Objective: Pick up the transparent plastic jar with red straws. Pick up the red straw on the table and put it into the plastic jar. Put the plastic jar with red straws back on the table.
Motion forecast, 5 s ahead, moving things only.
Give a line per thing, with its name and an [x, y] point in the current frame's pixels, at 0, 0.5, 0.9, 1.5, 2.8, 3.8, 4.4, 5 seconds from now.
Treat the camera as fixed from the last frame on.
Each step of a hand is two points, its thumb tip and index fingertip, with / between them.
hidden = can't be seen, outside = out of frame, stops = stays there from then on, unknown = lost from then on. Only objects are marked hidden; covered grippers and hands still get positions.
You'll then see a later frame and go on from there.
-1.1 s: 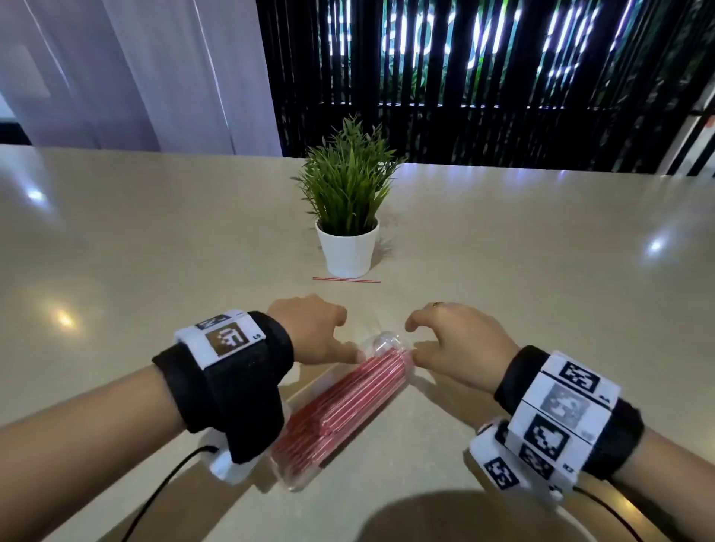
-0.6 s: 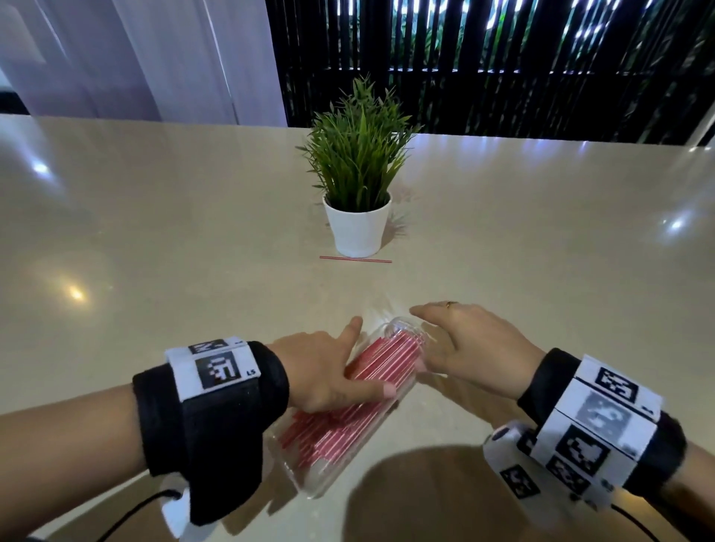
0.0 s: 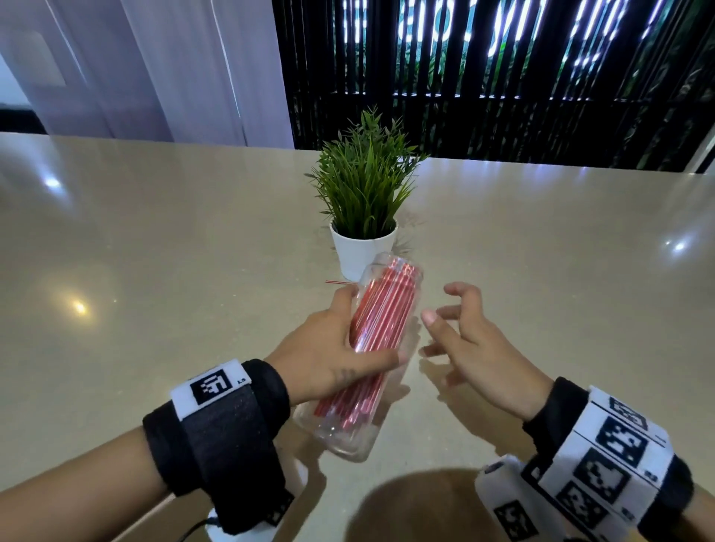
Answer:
transparent plastic jar with red straws: [366, 352] [374, 304] [328, 265] [302, 260] [325, 280] [358, 283] [362, 272] [366, 271]
single red straw: [357, 284] [357, 284] [357, 284] [357, 284] [385, 266] [371, 135] hidden hidden
left hand: [415, 355]/[374, 280] [421, 317]/[378, 230] [359, 278]/[321, 217] [328, 265]/[292, 217] [354, 285]/[317, 238] [386, 299]/[350, 237] [391, 287]/[355, 223] [397, 289]/[359, 226]
right hand: [419, 307]/[431, 278] [379, 275]/[395, 249] [379, 223]/[382, 216] [381, 284]/[381, 284] [401, 281]/[388, 280] [365, 149]/[375, 147] [371, 147]/[363, 164] [382, 263]/[387, 242]

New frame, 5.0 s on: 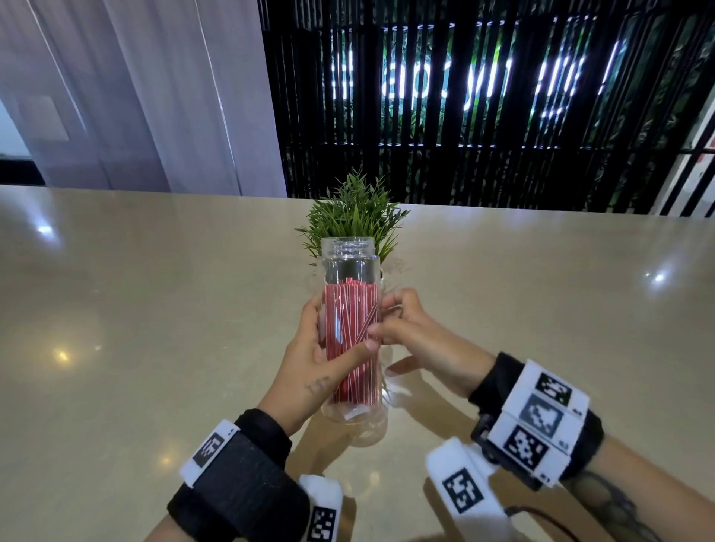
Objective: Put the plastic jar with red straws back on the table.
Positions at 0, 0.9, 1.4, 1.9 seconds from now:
transparent plastic jar with red straws: [352, 330] [427, 324] [441, 284] [433, 288]
left hand: [380, 349]/[345, 286] [439, 368]/[403, 292] [435, 314]/[419, 266] [413, 319]/[411, 276]
right hand: [367, 321]/[372, 300] [423, 330]/[440, 296] [448, 298]/[444, 273] [442, 316]/[449, 277]

